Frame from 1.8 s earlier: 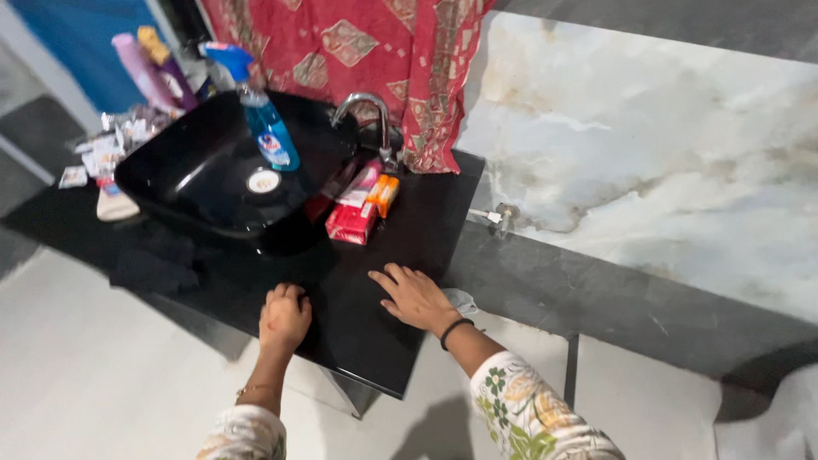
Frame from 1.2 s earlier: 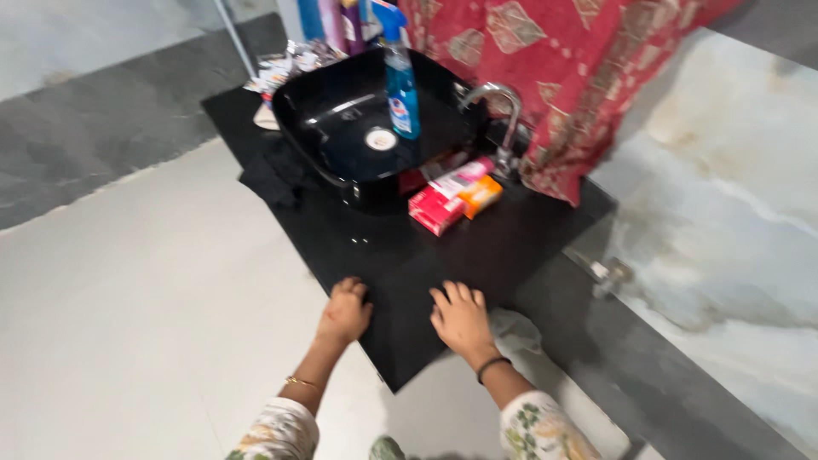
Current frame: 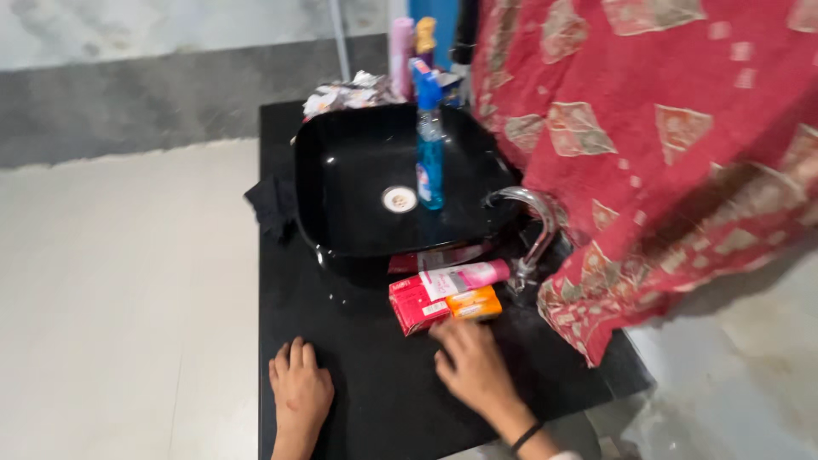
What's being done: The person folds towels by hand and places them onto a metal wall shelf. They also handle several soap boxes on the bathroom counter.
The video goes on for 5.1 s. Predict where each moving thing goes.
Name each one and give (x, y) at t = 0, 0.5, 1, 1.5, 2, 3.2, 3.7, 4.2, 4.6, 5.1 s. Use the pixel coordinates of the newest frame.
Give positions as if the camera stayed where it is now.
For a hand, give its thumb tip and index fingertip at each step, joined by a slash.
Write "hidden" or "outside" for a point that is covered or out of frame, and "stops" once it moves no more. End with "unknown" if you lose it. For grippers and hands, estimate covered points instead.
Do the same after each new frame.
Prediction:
red Moti soap box: (417, 305) (417, 305) (375, 330) (353, 337) (344, 345) (361, 345) (361, 349) (347, 371) (334, 368) (327, 370)
orange Santoor soap pack: (474, 303) (468, 321) (429, 374) (410, 377) (388, 360) (418, 350) (364, 322) stops
pink and white cream tube: (464, 277) (478, 290) (436, 333) (434, 320) stops
left hand: (318, 368)/(306, 346) (336, 373)/(316, 356) (364, 372)/(340, 311) (363, 376)/(364, 319) (362, 380)/(347, 320) (320, 353)/(347, 327) (364, 386)/(314, 317) (347, 403)/(315, 350) (327, 402)/(325, 375) (318, 407)/(314, 397)
right hand: (438, 359)/(438, 332) (456, 341)/(455, 289) (424, 400)/(417, 340) (395, 381)/(420, 356) (374, 357)/(395, 329) (403, 355)/(415, 320) (367, 344)/(385, 307) (345, 393)/(371, 338) (353, 401)/(346, 373) (349, 402)/(344, 387)

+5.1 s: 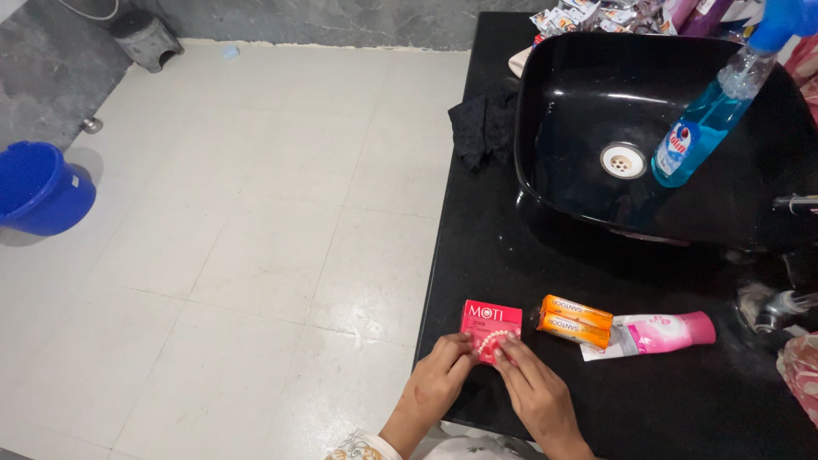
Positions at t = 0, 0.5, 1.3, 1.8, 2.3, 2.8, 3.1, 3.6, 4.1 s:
red Moti soap box: (491, 331) (488, 333) (483, 321) (485, 342) (488, 353) (489, 352) (487, 354) stops
left hand: (473, 364)/(473, 354) (469, 364)/(463, 361) (452, 346)/(453, 327) (450, 342)/(454, 328) (456, 348)/(459, 333) (480, 371)/(476, 322) (478, 371)/(473, 315) (481, 372)/(475, 327) (481, 385)/(473, 334)
right hand: (501, 370)/(501, 353) (498, 370)/(498, 357) (499, 352)/(512, 326) (493, 365)/(520, 321) (486, 381)/(505, 327) (487, 376)/(505, 325) (484, 379)/(507, 323) (484, 380)/(497, 338) (482, 379)/(496, 340)

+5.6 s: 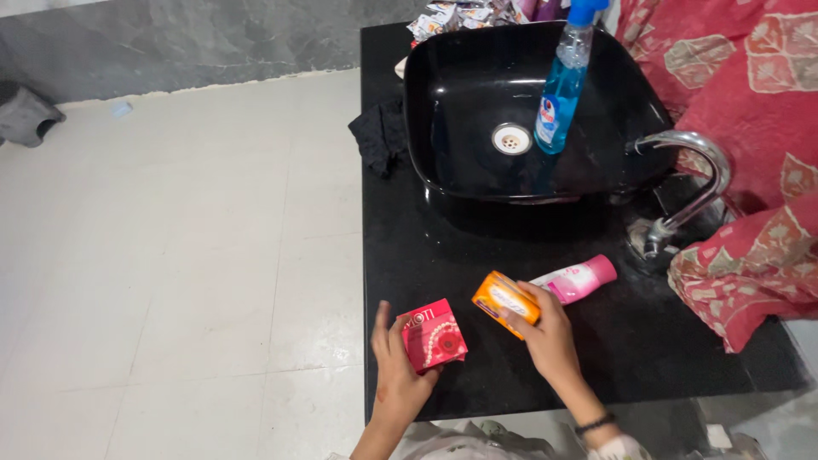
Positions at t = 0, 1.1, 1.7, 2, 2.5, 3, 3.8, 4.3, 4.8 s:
red Moti soap box: (431, 336) (484, 359) (491, 359) (567, 368) (641, 390) (641, 390) (641, 390) hidden hidden
orange Santoor soap pack: (507, 304) (483, 338) (481, 335) (540, 336) (538, 329) (528, 337) (625, 351) (625, 351) hidden
pink and white cream tube: (570, 282) (545, 306) (544, 297) (587, 315) (583, 311) (567, 297) (689, 296) (689, 296) hidden
left hand: (439, 366)/(403, 316) (490, 379)/(450, 305) (489, 374)/(449, 301) (541, 374)/(508, 298) (544, 364)/(500, 295) (526, 369)/(493, 301) (384, 401)/(376, 371) (340, 382)/(339, 359) (309, 247)/(311, 230)
right hand: (505, 311)/(522, 284) (516, 323)/(533, 325) (556, 301)/(578, 276) (601, 323)/(606, 295) (607, 320)/(615, 296) (558, 356)/(580, 307) (432, 360)/(435, 322) (414, 329)/(426, 296) (452, 245)/(475, 213)

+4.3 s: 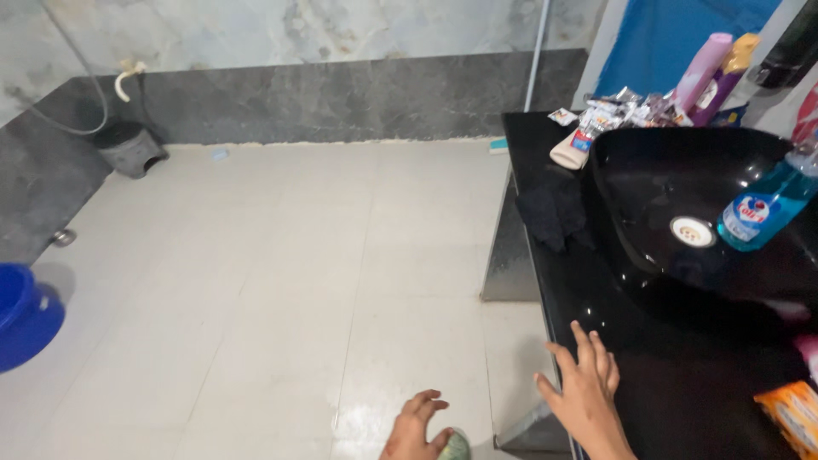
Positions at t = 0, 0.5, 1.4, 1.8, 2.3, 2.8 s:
left hand: (449, 433)/(445, 407) (430, 288)/(428, 271) (479, 203)/(488, 189) (510, 254)/(522, 241) (627, 214)/(644, 202) (676, 174)/(685, 150)
right hand: (536, 379)/(546, 345) (557, 296)/(580, 265) (560, 277)/(584, 263) (580, 274)/(598, 278) (723, 219)/(775, 211) (745, 244)/(804, 235)

